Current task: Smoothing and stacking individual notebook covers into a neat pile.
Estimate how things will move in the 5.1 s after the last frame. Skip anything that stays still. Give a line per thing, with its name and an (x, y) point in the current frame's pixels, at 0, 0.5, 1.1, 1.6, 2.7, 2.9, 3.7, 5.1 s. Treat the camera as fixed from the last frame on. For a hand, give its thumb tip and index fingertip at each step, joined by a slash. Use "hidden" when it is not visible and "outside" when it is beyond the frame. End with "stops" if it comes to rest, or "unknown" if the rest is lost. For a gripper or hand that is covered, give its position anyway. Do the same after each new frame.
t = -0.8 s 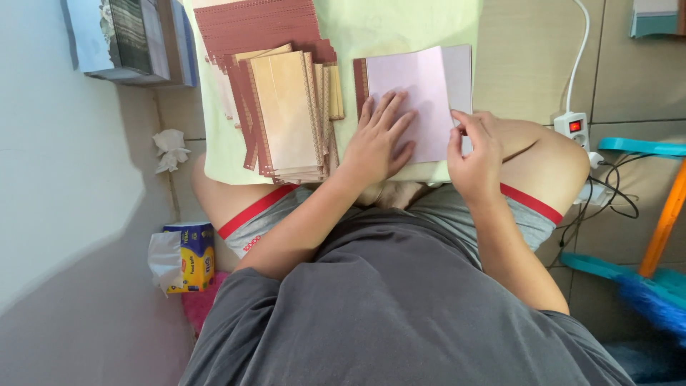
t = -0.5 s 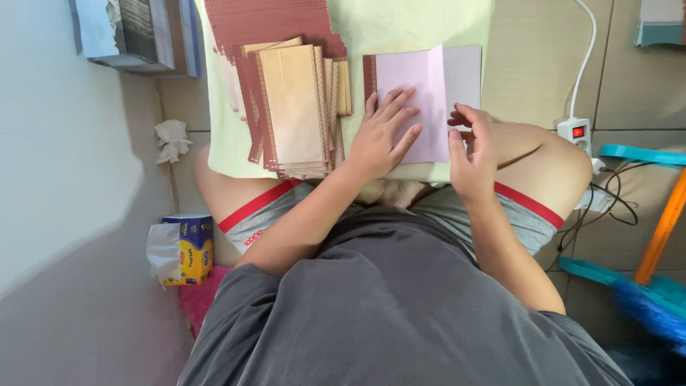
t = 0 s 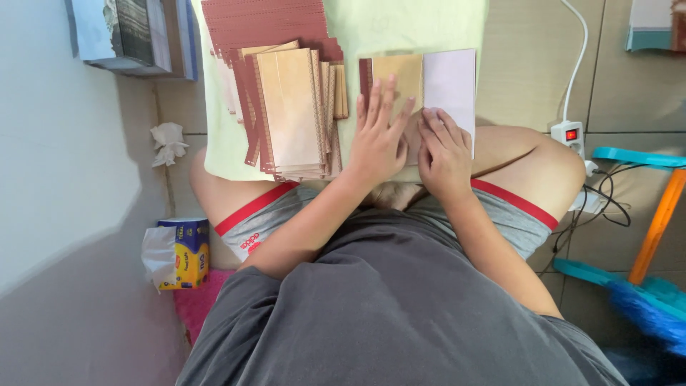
left hand: (402, 138)/(413, 97) (413, 121)/(408, 81) (409, 114)/(407, 79) (408, 111)/(409, 73) (409, 113)/(399, 73) (409, 108)/(399, 72) (406, 107)/(397, 69) (412, 121)/(409, 83)
right hand: (424, 143)/(421, 121) (421, 119)/(417, 86) (419, 140)/(414, 105) (419, 106)/(422, 69) (419, 151)/(423, 116) (418, 108)/(418, 76) (417, 94)/(416, 58) (424, 85)/(422, 50)

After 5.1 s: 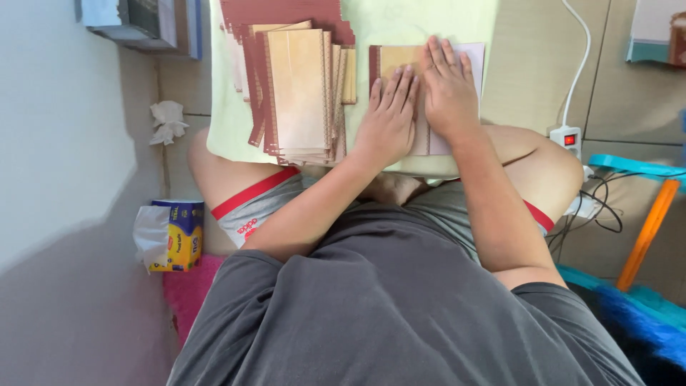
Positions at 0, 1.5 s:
tan notebook cover with maroon border and lilac inside: (399, 101) (342, 113)
left hand: (415, 115)/(413, 77) (352, 165)/(357, 147)
right hand: (427, 80)/(426, 46) (435, 81)/(415, 58)

